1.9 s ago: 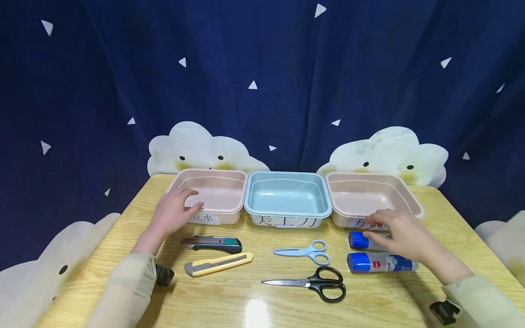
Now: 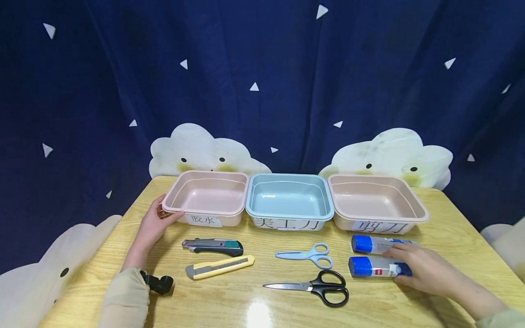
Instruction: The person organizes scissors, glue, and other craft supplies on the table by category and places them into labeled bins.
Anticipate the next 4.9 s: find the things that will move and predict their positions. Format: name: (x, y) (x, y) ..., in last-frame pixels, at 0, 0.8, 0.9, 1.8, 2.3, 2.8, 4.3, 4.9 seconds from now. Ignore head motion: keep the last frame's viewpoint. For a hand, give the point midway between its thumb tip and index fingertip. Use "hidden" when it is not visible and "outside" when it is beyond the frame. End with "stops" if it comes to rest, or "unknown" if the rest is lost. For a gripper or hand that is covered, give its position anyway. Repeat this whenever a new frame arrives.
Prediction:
glue bottle with blue cap and red logo label: (383, 267) (349, 233) (343, 230) (279, 201) (259, 191) (235, 191) (210, 203) (206, 208)
right hand: (389, 267) (357, 234) (350, 231) (288, 201) (267, 193) (244, 191) (217, 201) (218, 202)

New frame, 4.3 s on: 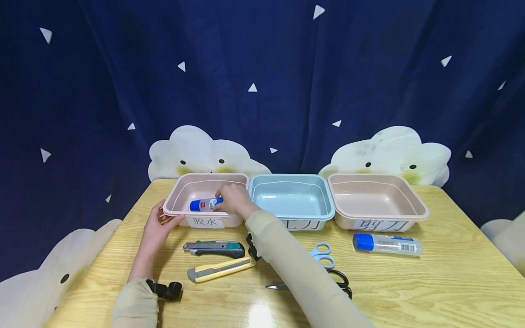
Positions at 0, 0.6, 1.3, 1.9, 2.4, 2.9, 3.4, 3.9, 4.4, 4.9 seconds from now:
right hand: (217, 202) (218, 204) (221, 198) (251, 203) (281, 210) (320, 218) (352, 228) (378, 236) (387, 244) (390, 244)

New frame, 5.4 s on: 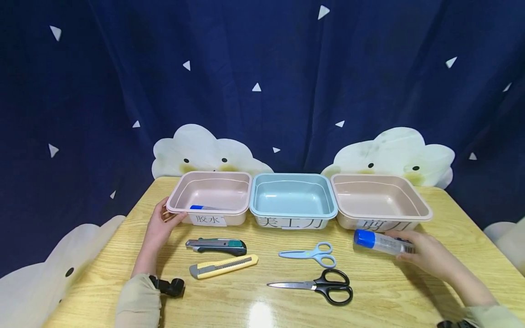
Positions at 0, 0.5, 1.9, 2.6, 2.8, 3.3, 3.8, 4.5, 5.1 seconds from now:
clear glue bottle with blue cap and barcode: (387, 243) (379, 239) (310, 198) (278, 191) (269, 190) (249, 188) (233, 191) (217, 190) (212, 194)
right hand: (393, 246) (385, 239) (317, 199) (285, 193) (276, 192) (258, 189) (241, 192) (223, 190) (216, 192)

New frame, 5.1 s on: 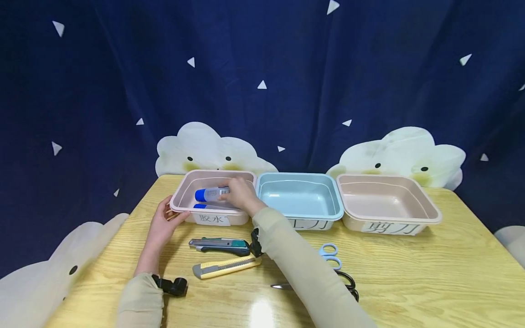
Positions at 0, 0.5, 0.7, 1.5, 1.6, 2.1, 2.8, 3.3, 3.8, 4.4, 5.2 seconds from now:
clear glue bottle with blue cap and barcode: (216, 194) (219, 198) (219, 200) (221, 200) (221, 200) (227, 195) stops
right hand: (220, 191) (222, 195) (224, 198) (224, 196) (224, 196) (227, 198) (237, 206) (247, 213) (253, 232) (245, 241) (238, 249)

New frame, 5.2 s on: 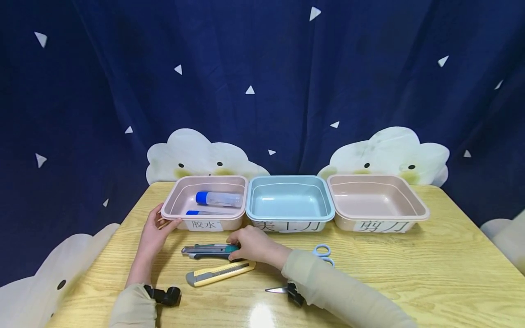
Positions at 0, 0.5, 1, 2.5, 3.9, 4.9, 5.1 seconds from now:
black and teal utility knife: (212, 251) (212, 252) (218, 254) (267, 215) (285, 201) (282, 206) (281, 207)
right hand: (231, 254) (229, 253) (235, 256) (285, 218) (300, 201) (296, 205) (297, 205)

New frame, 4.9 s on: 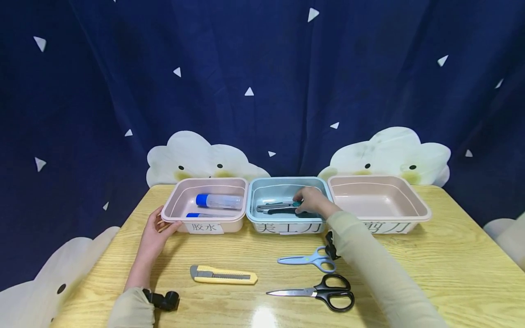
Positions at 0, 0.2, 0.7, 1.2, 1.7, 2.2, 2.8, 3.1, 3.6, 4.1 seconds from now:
yellow utility knife: (224, 275) (224, 275) (224, 275) (224, 275) (224, 275) (224, 275) (225, 274) (231, 260) (251, 231) (273, 208)
right hand: (297, 206) (297, 207) (289, 200) (263, 215) (239, 256) (232, 280) (237, 279) (243, 263) (263, 234) (285, 209)

